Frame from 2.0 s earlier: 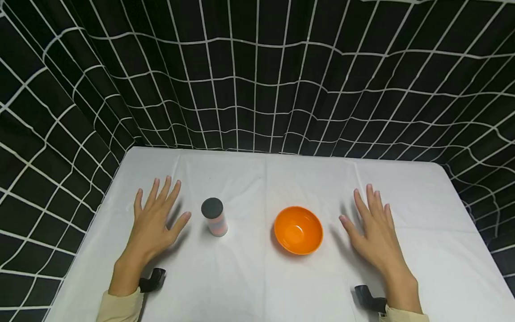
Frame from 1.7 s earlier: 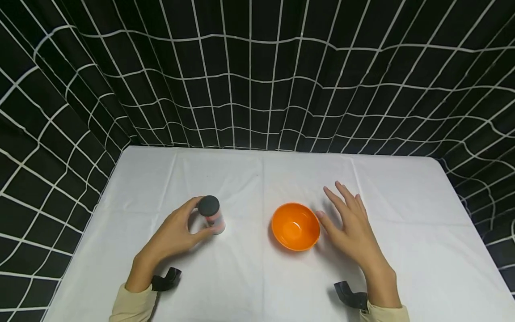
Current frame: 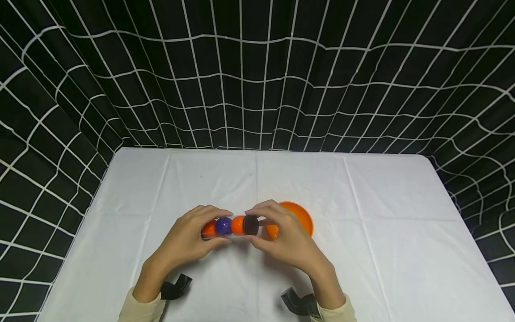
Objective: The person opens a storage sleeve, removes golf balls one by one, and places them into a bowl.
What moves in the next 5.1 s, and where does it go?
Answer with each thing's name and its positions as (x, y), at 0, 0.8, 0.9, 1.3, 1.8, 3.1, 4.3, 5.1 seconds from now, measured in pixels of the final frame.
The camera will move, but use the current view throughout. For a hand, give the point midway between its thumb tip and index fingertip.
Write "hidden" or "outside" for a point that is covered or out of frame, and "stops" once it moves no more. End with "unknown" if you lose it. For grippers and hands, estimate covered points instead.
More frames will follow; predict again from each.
clear plastic storage sleeve: (227, 227) (227, 229) (227, 228) (225, 228) (224, 229) (208, 217) (211, 218) (214, 219)
black round sleeve cap: (251, 225) (251, 228) (251, 227) (250, 225) (249, 229) (217, 246) (224, 248) (224, 248)
orange golf ball: (238, 225) (239, 228) (239, 227) (236, 226) (236, 228) (223, 213) (225, 214) (231, 218)
blue golf ball: (223, 226) (223, 228) (223, 228) (221, 227) (220, 228) (206, 217) (208, 217) (210, 218)
orange golf ball: (209, 230) (209, 232) (209, 231) (207, 231) (205, 231) (194, 223) stops
left hand: (245, 223) (244, 224) (244, 223) (243, 223) (242, 223) (228, 212) stops
right hand: (257, 222) (259, 224) (259, 223) (257, 223) (257, 225) (230, 237) (240, 227) (256, 215)

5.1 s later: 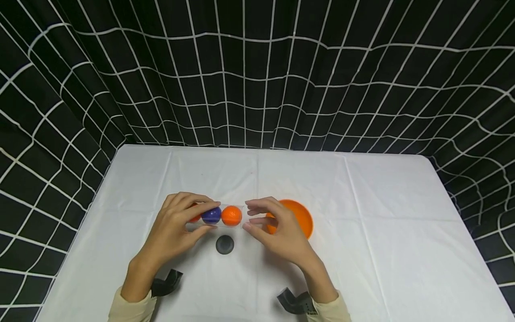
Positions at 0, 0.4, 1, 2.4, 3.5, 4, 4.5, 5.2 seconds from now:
orange golf ball: (232, 216) (235, 216) (246, 214) (273, 209) (284, 214) (285, 216) (282, 221) hidden
right hand: (257, 212) (254, 212) (259, 210) (281, 205) (290, 210) (292, 212) (292, 208) (282, 210)

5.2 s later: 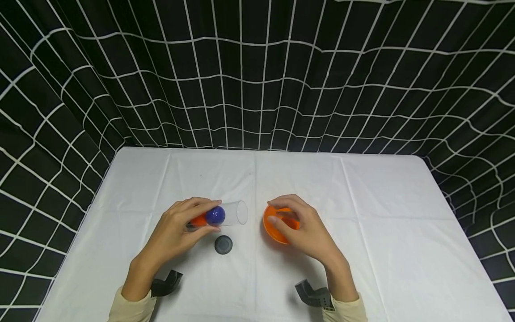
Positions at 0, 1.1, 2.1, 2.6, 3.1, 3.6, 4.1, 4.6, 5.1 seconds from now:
blue golf ball: (215, 216) (212, 211) (241, 217) (242, 218) (244, 216) (251, 214) (265, 209) (275, 207) (279, 206)
orange golf ball: (199, 219) (194, 207) (221, 214) (221, 213) (224, 213) (206, 212) (199, 214) stops
right hand: (279, 209) (258, 211) (255, 213) (255, 213) (257, 212) (262, 211) (274, 208) (282, 205) (286, 204)

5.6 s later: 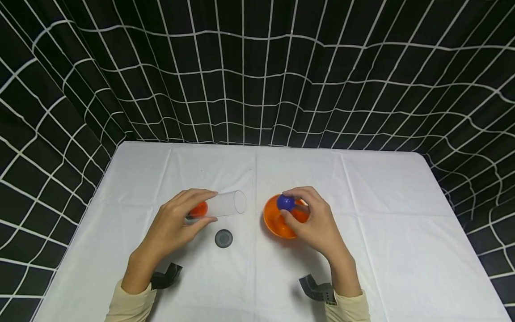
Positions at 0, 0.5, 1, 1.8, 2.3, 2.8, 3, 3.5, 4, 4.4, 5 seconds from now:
blue golf ball: (286, 203) (284, 207) (280, 209) (275, 218) (280, 223) stops
orange golf ball: (199, 209) (198, 209) (198, 210) (199, 211) (201, 212) (200, 205) (199, 204) (198, 202) (217, 205) (246, 211) (252, 209)
right hand: (291, 202) (291, 206) (286, 209) (286, 204) (281, 205) (269, 207) (266, 206) (260, 207) (259, 206) (258, 207) (264, 206)

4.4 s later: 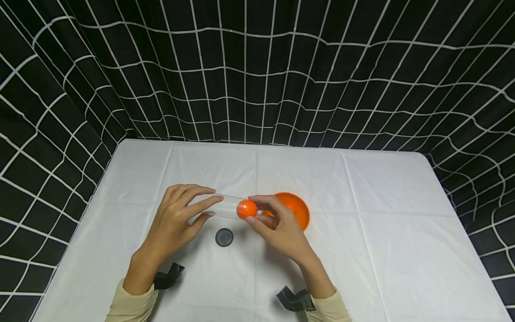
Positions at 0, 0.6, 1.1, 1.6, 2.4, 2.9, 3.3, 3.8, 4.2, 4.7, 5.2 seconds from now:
clear plastic storage sleeve: (219, 205) (218, 204) (216, 204) (216, 204) (217, 203) (218, 203) (218, 203) (213, 199) (210, 198) (207, 197) (206, 200)
orange golf ball: (247, 210) (253, 208) (268, 201) (274, 201) (276, 205) (275, 206) (275, 214) stops
right hand: (259, 206) (265, 206) (278, 200) (283, 198) (284, 202) (283, 203) (289, 200) (294, 198) (297, 192) (305, 190) (305, 192)

